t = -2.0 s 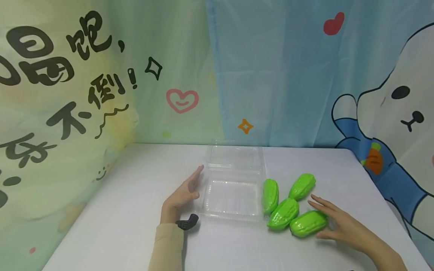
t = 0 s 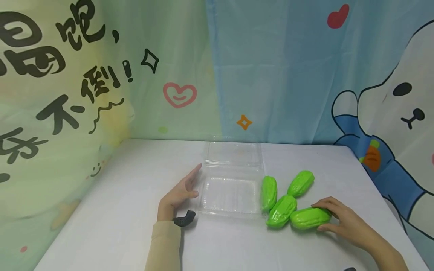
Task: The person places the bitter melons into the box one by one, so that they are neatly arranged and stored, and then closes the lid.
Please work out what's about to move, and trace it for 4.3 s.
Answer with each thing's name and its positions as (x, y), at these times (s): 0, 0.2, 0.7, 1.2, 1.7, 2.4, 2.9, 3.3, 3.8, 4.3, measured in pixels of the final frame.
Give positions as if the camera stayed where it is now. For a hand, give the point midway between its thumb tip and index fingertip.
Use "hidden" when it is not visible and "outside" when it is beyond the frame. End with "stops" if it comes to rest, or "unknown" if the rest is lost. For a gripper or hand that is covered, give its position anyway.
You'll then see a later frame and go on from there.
green bitter melon: (311, 218) (310, 217) (307, 210) (304, 205) (302, 203) (301, 200) (299, 196) (292, 189) (282, 179) (266, 167)
right hand: (315, 215) (314, 213) (311, 209) (308, 203) (307, 200) (305, 198) (306, 195) (299, 188) (290, 177) (275, 166)

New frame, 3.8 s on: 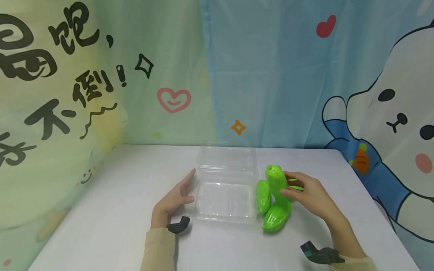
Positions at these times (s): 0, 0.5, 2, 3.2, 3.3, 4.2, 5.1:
green bitter melon: (277, 181) (261, 171) (228, 173) (208, 185) (207, 187) (204, 193) (203, 193)
right hand: (284, 180) (269, 169) (237, 172) (218, 182) (217, 183) (213, 187) (212, 187)

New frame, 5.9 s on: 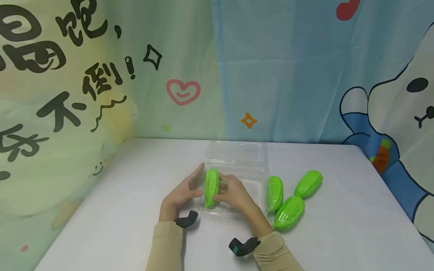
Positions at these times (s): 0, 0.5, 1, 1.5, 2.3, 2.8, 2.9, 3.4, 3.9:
right hand: (221, 183) (221, 183) (222, 182) (239, 168) (308, 156) (322, 168) (321, 170) (314, 177) (315, 175)

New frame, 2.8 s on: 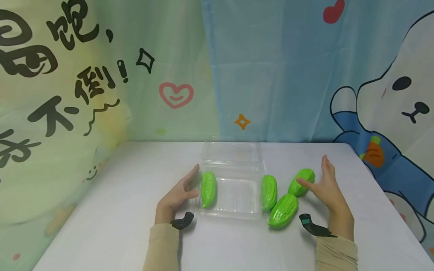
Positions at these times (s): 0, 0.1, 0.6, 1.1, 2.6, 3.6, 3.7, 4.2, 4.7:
right hand: (314, 166) (313, 168) (307, 174) (307, 173) (306, 178) unknown

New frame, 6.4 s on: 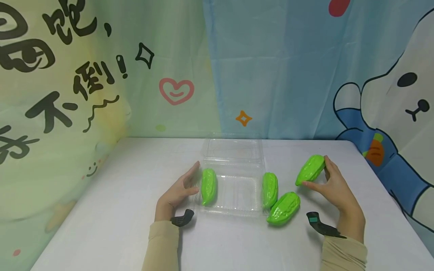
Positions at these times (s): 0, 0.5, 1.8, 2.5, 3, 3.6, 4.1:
green bitter melon: (311, 170) (309, 168) (299, 165) (294, 163) (288, 162) (285, 162) (281, 162)
right hand: (317, 168) (316, 166) (307, 163) (301, 161) (296, 160) (292, 160) (289, 159)

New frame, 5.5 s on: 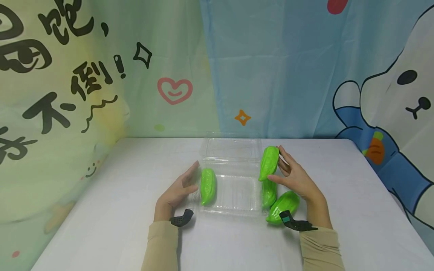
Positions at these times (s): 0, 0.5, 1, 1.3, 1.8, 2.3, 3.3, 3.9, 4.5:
green bitter melon: (269, 163) (265, 163) (258, 164) (253, 165) (247, 166) (238, 168) (228, 173) (226, 175) (222, 179)
right hand: (277, 160) (273, 160) (266, 161) (261, 162) (254, 163) (247, 165) (236, 169) (233, 170) (226, 176)

